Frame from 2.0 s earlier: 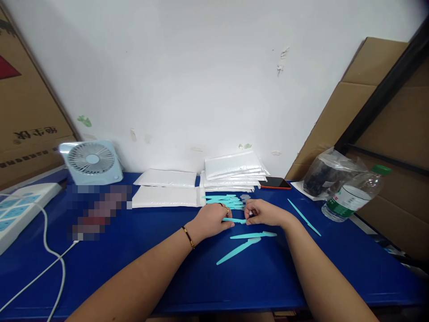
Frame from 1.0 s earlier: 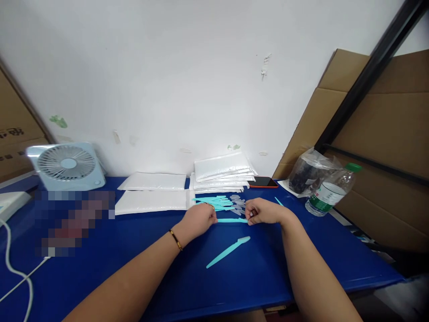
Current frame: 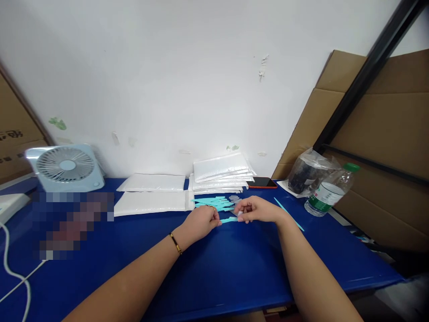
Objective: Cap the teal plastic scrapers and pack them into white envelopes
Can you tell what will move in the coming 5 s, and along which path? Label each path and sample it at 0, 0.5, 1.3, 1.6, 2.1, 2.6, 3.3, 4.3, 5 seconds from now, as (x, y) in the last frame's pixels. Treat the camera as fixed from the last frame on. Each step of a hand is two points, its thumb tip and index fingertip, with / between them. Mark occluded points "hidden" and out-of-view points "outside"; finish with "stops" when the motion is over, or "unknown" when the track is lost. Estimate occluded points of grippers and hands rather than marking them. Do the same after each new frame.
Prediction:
teal plastic scraper: (225, 221) (228, 249) stops
teal plastic scraper: hidden hidden hidden hidden hidden hidden hidden (219, 221) (219, 211)
left hand: (221, 222)/(217, 224) (227, 221)/(222, 205) (216, 210)/(213, 207) (205, 209)/(204, 210) (205, 208)/(205, 210) (208, 208)/(207, 209) (212, 212)/(209, 213) (216, 221)/(214, 221) (214, 211)/(214, 211)
right hand: (240, 220)/(238, 219) (244, 204)/(242, 203) (237, 199)/(234, 200) (238, 203)/(236, 204) (233, 205)/(231, 207) (229, 206)/(227, 207) (238, 212)/(237, 211) (243, 214)/(242, 212) (230, 213)/(231, 212)

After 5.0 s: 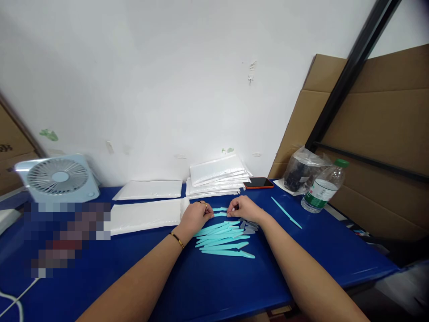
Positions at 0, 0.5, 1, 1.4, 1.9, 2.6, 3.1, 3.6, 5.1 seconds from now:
teal plastic scraper: hidden hidden hidden (221, 226) (215, 205) (214, 206) hidden hidden hidden
left hand: (213, 215)/(212, 215) (211, 218)/(211, 220) (213, 214)/(212, 214) (218, 228)/(216, 229) (212, 209)/(211, 209) (209, 210)/(209, 211) (213, 222)/(211, 223) (212, 220)/(211, 223) (213, 224)/(211, 224)
right hand: (229, 215)/(229, 214) (239, 215)/(238, 214) (230, 211)/(228, 210) (248, 217)/(250, 215) (241, 192)/(242, 191) (243, 199)/(242, 198) (246, 215)/(246, 213) (240, 215)/(239, 214) (238, 218)/(238, 216)

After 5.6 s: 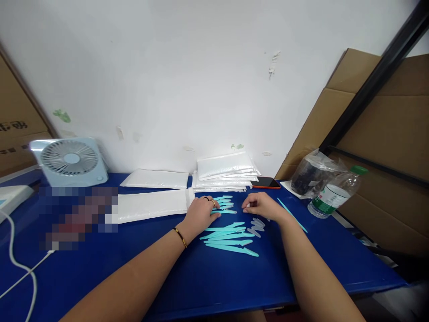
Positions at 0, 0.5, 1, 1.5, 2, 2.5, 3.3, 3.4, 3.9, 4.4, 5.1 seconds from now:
teal plastic scraper: hidden hidden hidden hidden hidden hidden (224, 228) (226, 226) (222, 209) (221, 204) (222, 208)
left hand: (221, 214)/(219, 212) (220, 220)/(217, 222) (216, 219)/(215, 220) (217, 213)/(214, 219) (216, 213)/(213, 218) (216, 213)/(213, 218) (221, 215)/(220, 213) (224, 223)/(222, 221) (215, 210)/(216, 212) stops
right hand: (244, 212)/(243, 210) (250, 213)/(247, 212) (248, 223)/(242, 220) (244, 216)/(244, 214) (240, 215)/(238, 213) (241, 216)/(239, 215) (242, 215)/(242, 214) (250, 223)/(249, 219) (247, 217)/(242, 215) (246, 202)/(245, 199) (241, 208)/(238, 206)

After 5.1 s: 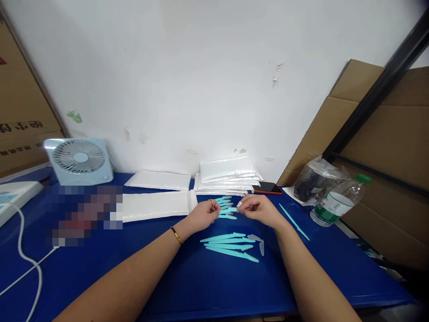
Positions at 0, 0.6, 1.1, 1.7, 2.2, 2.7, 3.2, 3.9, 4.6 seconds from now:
teal plastic scraper: (223, 237) (222, 236) (225, 224) (226, 222) hidden hidden hidden hidden hidden
teal plastic scraper: hidden hidden (231, 242) (231, 242) (227, 225) (228, 225) (228, 225) hidden hidden
teal plastic scraper: hidden hidden (229, 246) (229, 246) (229, 246) (229, 246) (229, 246) (227, 228) (227, 223)
left hand: (218, 211)/(220, 212) (223, 230)/(221, 229) (223, 226)/(220, 228) (222, 223)/(220, 224) (223, 225)/(221, 228) (222, 226)/(221, 226) (222, 226)/(221, 226) (224, 230)/(223, 231) (223, 222)/(219, 229)
right hand: (243, 212)/(240, 210) (254, 238)/(250, 232) (250, 221)/(246, 220) (238, 224)/(237, 222) (259, 245)/(255, 238) (249, 234)/(247, 228) (248, 229)/(246, 226) (262, 218)/(257, 216) (250, 217)/(247, 215)

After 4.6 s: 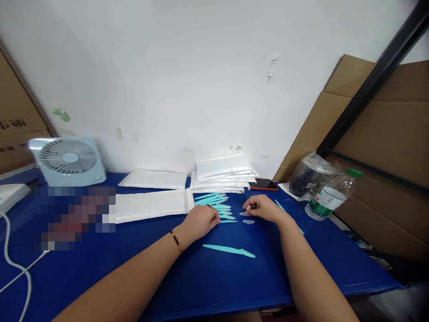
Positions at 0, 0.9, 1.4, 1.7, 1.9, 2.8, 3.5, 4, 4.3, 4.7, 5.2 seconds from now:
white padded envelope: (152, 205) (152, 205) (152, 205) (152, 205) (152, 205) (152, 205) (152, 205) (152, 205) (152, 205) (152, 205) (185, 210)
bunch of teal scrapers: hidden hidden hidden (213, 206) (213, 206) (230, 213) (234, 212) (227, 212) (242, 227) (262, 210) (253, 208)
teal plastic scraper: (229, 250) (229, 250) (226, 230) (224, 225) (225, 226) hidden hidden hidden hidden hidden hidden
clear plastic cap: (249, 222) (249, 222) (246, 225) (241, 224) (241, 226) hidden hidden hidden hidden hidden hidden
left hand: (219, 220)/(216, 227) (217, 216)/(216, 218) (222, 231)/(220, 232) (219, 225)/(217, 228) (219, 225)/(217, 228) (226, 221)/(224, 212) (233, 221)/(229, 212) (238, 227)/(239, 221) (256, 252)/(239, 246) (214, 248)/(213, 213) (188, 222)/(195, 201)
right hand: (246, 214)/(244, 212) (241, 219)/(238, 217) (250, 228)/(249, 225) (247, 227)/(245, 226) (247, 229)/(245, 227) (242, 225)/(233, 199) (236, 224)/(229, 202) (217, 207)/(215, 202) (247, 233)/(230, 193) (259, 196)/(255, 205) (250, 193)/(247, 199)

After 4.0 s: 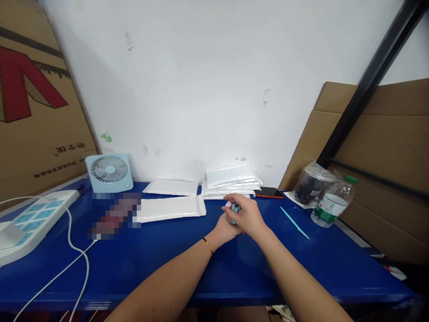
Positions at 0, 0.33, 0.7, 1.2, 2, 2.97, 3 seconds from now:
white padded envelope: (172, 208) (172, 208) (172, 208) (198, 212) (222, 198) (223, 188) (224, 188)
bunch of teal scrapers: (234, 212) (245, 221) (262, 208) (257, 210) (249, 175) hidden hidden
left hand: (244, 227)/(245, 222) (258, 243)/(244, 239) (223, 241)/(222, 214) (201, 222)/(207, 205) (221, 214)/(216, 183) (223, 205)/(221, 190) (223, 206)/(222, 191)
right hand: (225, 207)/(223, 203) (248, 222)/(235, 195) (259, 198)/(257, 205) (254, 197)/(251, 202) (236, 173)/(235, 178) (232, 176)/(228, 169) (233, 174)/(229, 170)

